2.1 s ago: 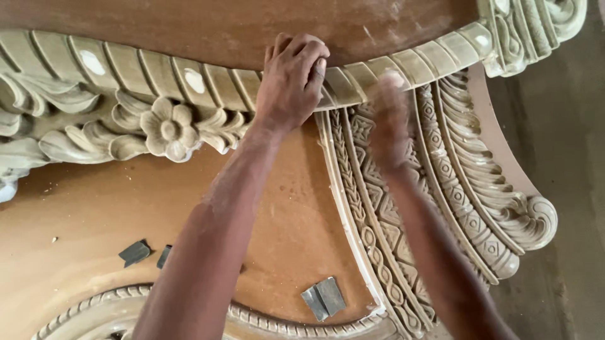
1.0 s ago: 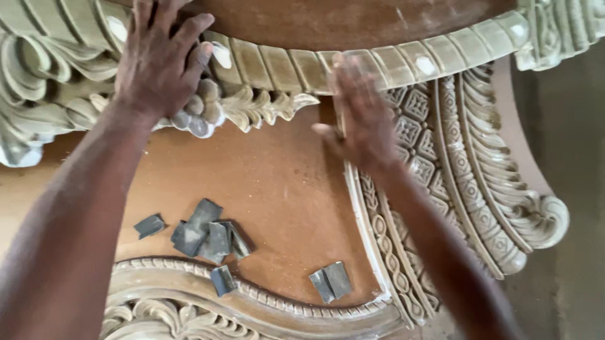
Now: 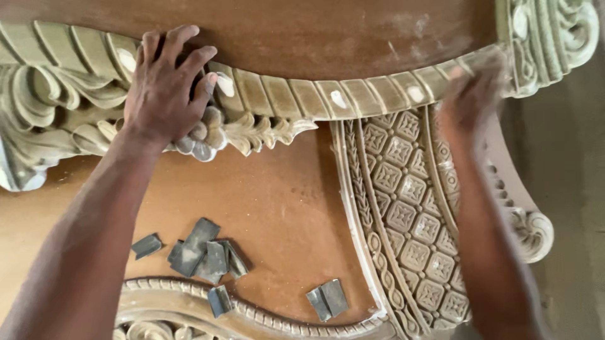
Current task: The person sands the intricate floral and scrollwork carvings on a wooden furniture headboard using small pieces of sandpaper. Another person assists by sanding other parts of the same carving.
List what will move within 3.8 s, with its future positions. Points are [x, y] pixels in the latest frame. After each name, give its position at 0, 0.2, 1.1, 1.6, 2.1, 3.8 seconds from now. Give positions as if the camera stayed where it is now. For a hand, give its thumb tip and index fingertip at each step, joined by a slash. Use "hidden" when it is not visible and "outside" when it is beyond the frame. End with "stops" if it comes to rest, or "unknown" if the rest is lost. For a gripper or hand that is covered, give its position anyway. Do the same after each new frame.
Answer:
small folded gray sandpaper piece: [492, 60] [488, 61] [337, 97] [310, 87] [302, 86] [360, 76]
left hand: [212, 75]/[206, 51] [212, 78]/[208, 51] [210, 76]/[208, 50] [201, 73]/[201, 51] [184, 72]/[184, 44] [192, 65]/[189, 49]
right hand: [454, 73]/[491, 54] [445, 86]/[472, 58] [319, 142]/[333, 100] [268, 151]/[286, 100] [265, 138]/[286, 81] [351, 102]/[345, 75]

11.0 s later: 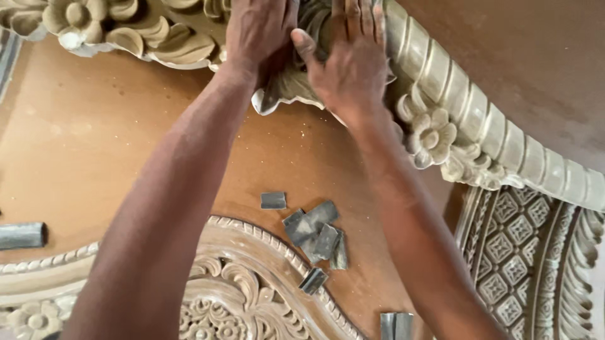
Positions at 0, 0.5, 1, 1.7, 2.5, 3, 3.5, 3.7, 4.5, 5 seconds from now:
small folded gray sandpaper piece: hidden hidden [475, 82] [401, 30] outside outside outside outside outside outside
right hand: [317, 44]/[352, 4] [369, 35]/[390, 21] [428, 98]/[467, 68] outside outside outside outside outside outside outside

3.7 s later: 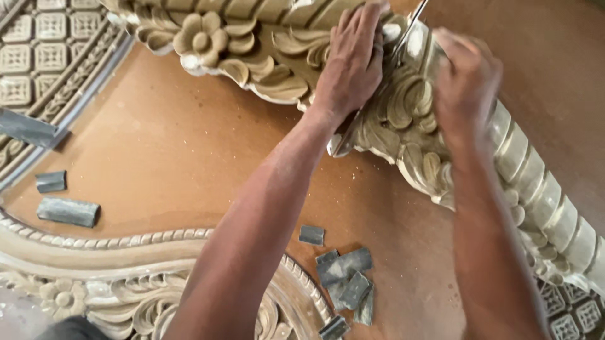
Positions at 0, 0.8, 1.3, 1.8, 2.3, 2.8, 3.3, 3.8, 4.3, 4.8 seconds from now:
small folded gray sandpaper piece: [441, 45] [428, 50] [429, 41] [428, 57] [436, 52] [438, 53] [447, 43] [507, 131] [536, 146] [519, 122]
left hand: [376, 45]/[381, 5] [378, 38]/outside [378, 40]/outside [379, 41]/[384, 1] [381, 41]/outside [380, 43]/[386, 5] [380, 42]/outside [379, 47]/[385, 1] [377, 50]/[387, 5] [370, 61]/[370, 52]
right hand: [444, 51]/[430, 35] [433, 65]/[415, 50] [421, 59]/[415, 48] [425, 71]/[416, 62] [419, 57]/[415, 51] [434, 69]/[416, 65] [432, 71]/[420, 66] [499, 160]/[471, 143] [507, 183]/[529, 151] [447, 140]/[490, 115]

